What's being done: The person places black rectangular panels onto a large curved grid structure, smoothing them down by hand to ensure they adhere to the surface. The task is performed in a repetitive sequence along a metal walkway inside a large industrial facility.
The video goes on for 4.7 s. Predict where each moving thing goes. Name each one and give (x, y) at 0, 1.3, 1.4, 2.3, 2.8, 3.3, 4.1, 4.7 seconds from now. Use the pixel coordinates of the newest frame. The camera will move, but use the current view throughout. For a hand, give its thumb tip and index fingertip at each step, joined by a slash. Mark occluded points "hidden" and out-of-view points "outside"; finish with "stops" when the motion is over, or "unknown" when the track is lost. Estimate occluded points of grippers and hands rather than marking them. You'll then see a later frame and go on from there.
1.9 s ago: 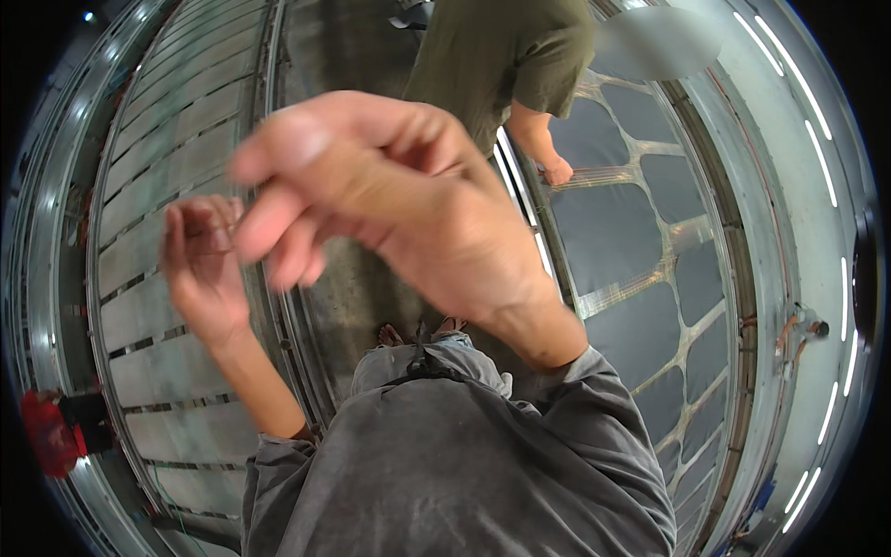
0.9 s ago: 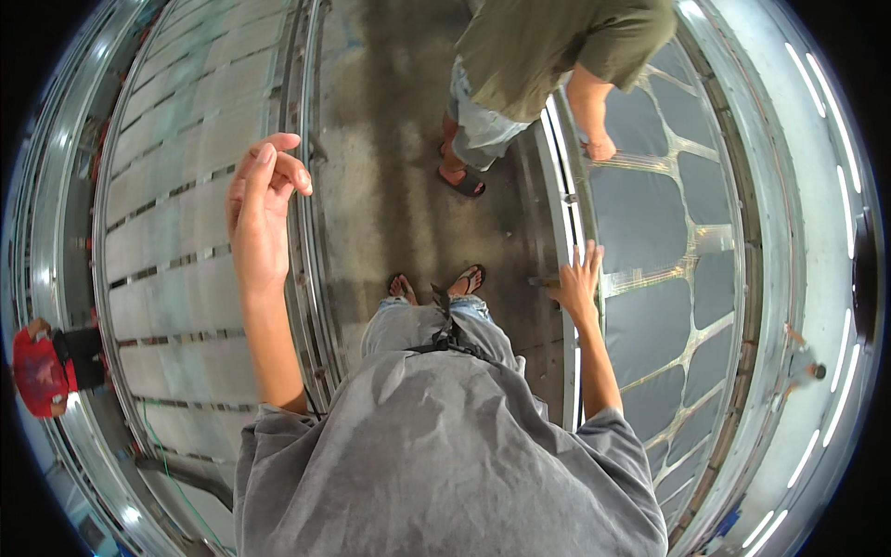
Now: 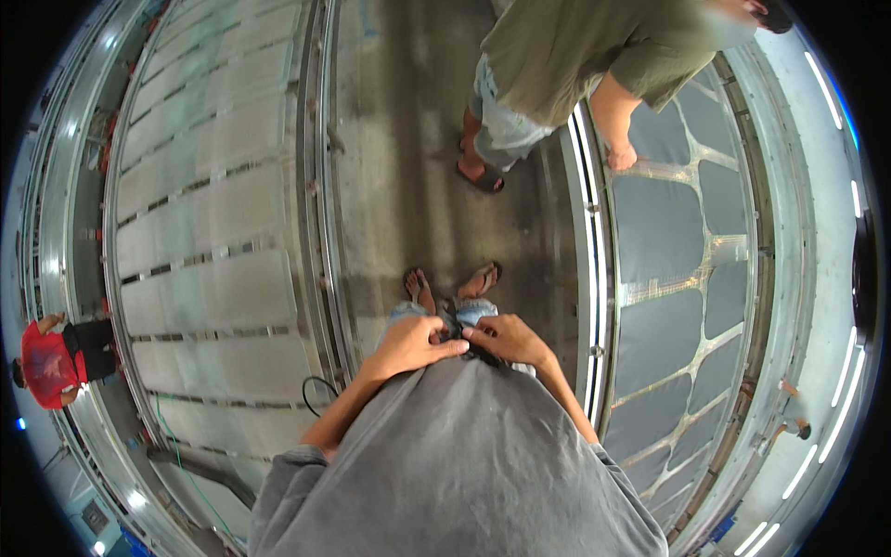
left hand: (463, 346)/(445, 337) (343, 112)/(329, 140) (344, 106)/(330, 133) outside outside outside outside outside
right hand: (469, 336)/(482, 339) (431, 30)/(435, 20) (428, 22)/(432, 14) (447, 31)/(450, 43) outside outside outside outside

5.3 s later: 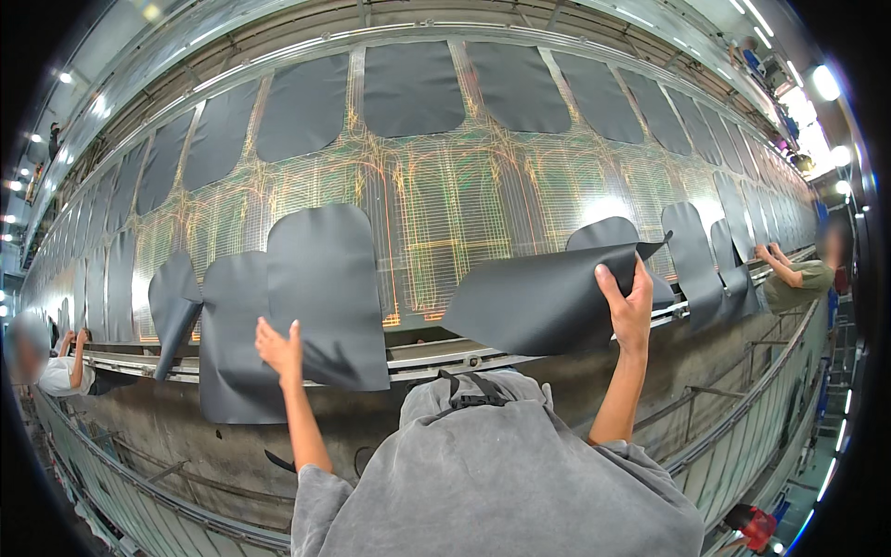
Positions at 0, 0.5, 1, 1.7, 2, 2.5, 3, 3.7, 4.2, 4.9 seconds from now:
black rounded panel: (543, 299) (520, 234) (486, 118) (469, 219) (469, 224) stops
left hand: (294, 324)/(259, 319) (437, 245)/(436, 239) (395, 99)/(395, 106) (425, 288)/(422, 292) (424, 297)/(418, 300) (424, 304)/(418, 308) (425, 305)/(417, 309) (423, 306)/(417, 310) (424, 307)/(418, 311) (428, 303)/(419, 301)
right hand: (603, 265)/(607, 255) (616, 207)/(614, 205) (577, 100)/(574, 106) (534, 257)/(539, 259) (535, 265)/(540, 267) stops

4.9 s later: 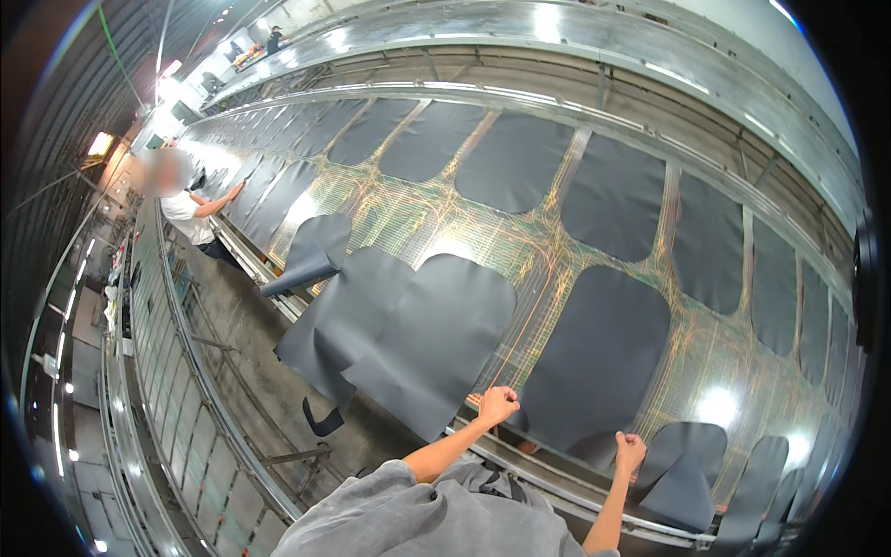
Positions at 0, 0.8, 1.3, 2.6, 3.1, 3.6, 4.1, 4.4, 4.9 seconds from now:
black rounded panel: (436, 341) (436, 341) (436, 341) (436, 341) (436, 341) (436, 341) (442, 339) (441, 340) (469, 285)
left hand: (519, 405)/(514, 398) (530, 377)/(523, 377) (526, 378)/(520, 380) (621, 313)/(623, 294) (557, 417)/(564, 388) (466, 367)/(459, 355) (383, 360)/(388, 359) (383, 356)/(404, 343) (424, 209)/(443, 199)
right hand: (621, 431)/(626, 437) (628, 414)/(631, 421) (625, 417)/(629, 426) (625, 317)/(641, 303) (574, 434)/(603, 419) (571, 426)/(585, 421) (464, 410)/(466, 417) (454, 415)/(457, 424) (493, 335)/(476, 329)

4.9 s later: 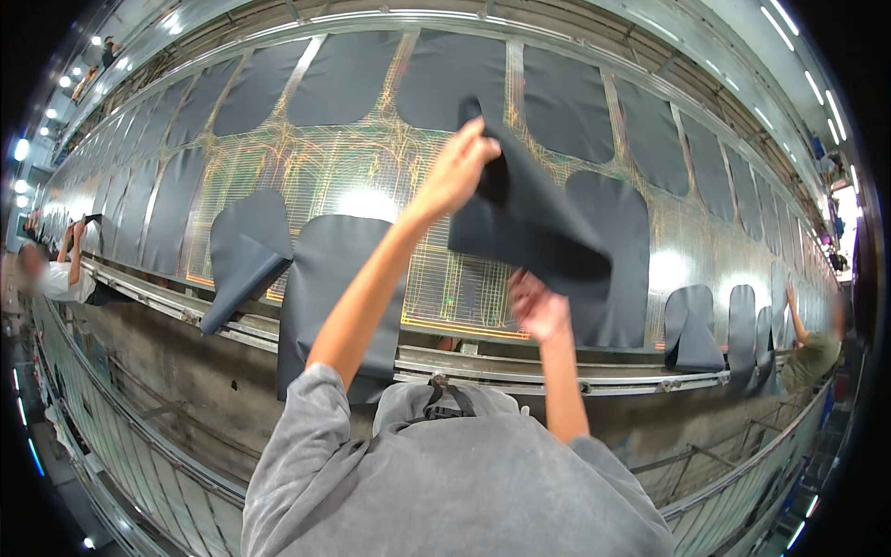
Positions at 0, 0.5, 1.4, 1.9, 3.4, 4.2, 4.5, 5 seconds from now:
black rounded panel: (526, 223) (506, 158) (480, 236) stops
left hand: (490, 141)/(486, 127) (429, 172)/(429, 188) (410, 292)/(404, 297) (409, 296)/(402, 301) (411, 300)/(403, 304) (408, 298)/(400, 306) (407, 299)/(397, 301) (476, 253)/(479, 229)
right hand: (547, 268)/(528, 267) (581, 189)/(572, 195) (533, 289)/(540, 294) (530, 293)/(538, 298) (531, 296)/(538, 301) (532, 294)/(536, 303) (532, 293)/(543, 298) (473, 268)/(481, 243)

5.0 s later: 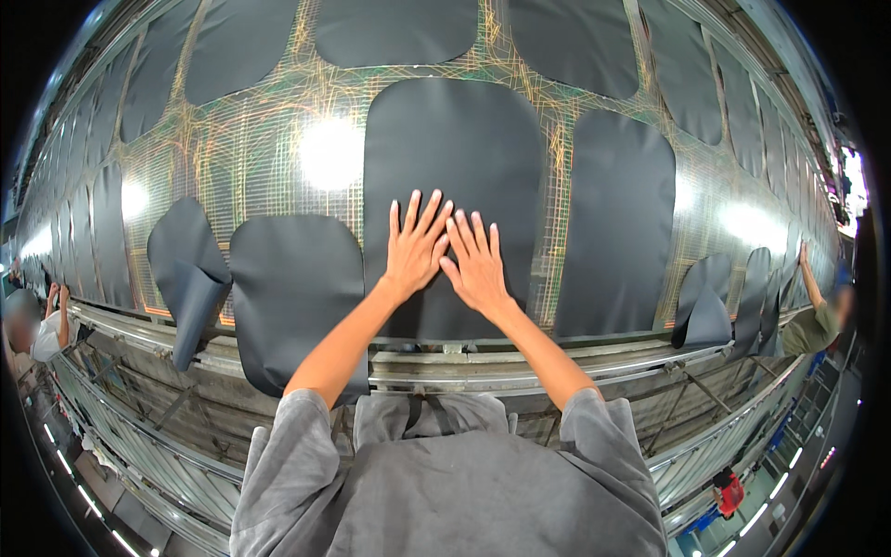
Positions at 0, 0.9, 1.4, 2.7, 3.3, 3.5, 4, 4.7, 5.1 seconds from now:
black rounded panel: (297, 301) (297, 301) (297, 301) (290, 390) (213, 426) (183, 407) (146, 380) (201, 153) (277, 183)
black panel with folded corner: (188, 274) (188, 274) (188, 274) (198, 261) (136, 262) (164, 260) (175, 284) stops
left hand: (447, 237)/(448, 204) (441, 224)/(437, 192) (436, 315)/(431, 283) (194, 315)/(230, 302) (126, 333)/(135, 326) (135, 327)/(138, 321) (145, 297)/(171, 289) (125, 202)/(136, 204) (227, 258)/(229, 260)
right hand: (444, 259)/(453, 223) (451, 224)/(457, 191) (443, 310)/(452, 277) (335, 430)/(351, 378) (289, 491)/(310, 440) (264, 490)/(284, 437) (201, 450)/(208, 395) (251, 128)/(320, 93) (343, 244)/(361, 241)

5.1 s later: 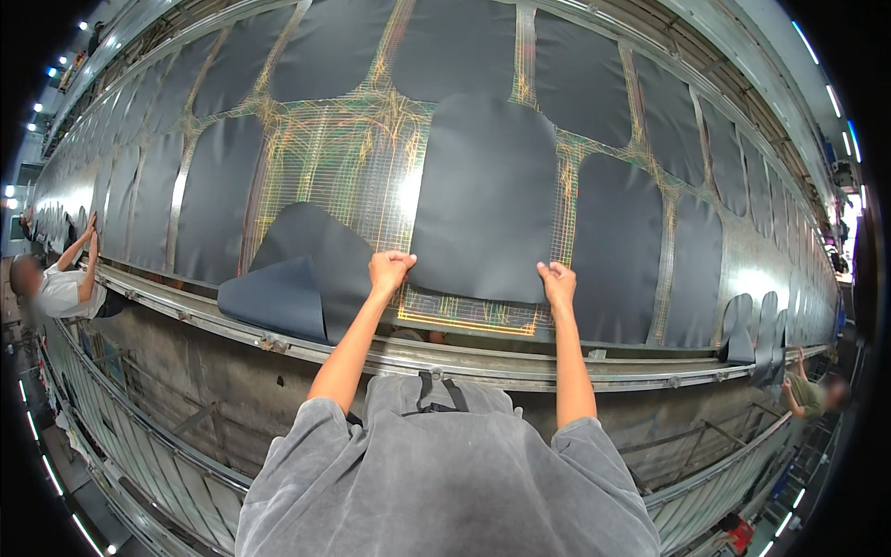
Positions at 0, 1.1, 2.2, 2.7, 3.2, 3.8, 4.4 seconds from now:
black rounded panel: (484, 199) (478, 223) stops
left hand: (414, 255)/(410, 258) (405, 284)/(397, 285) (403, 292)/(396, 291) (403, 292)/(396, 290) (405, 291)/(398, 292) (402, 291)/(395, 293) (409, 265)/(399, 257)
right hand: (540, 262)/(547, 263) (531, 290)/(540, 293) (530, 298)/(539, 300) stops

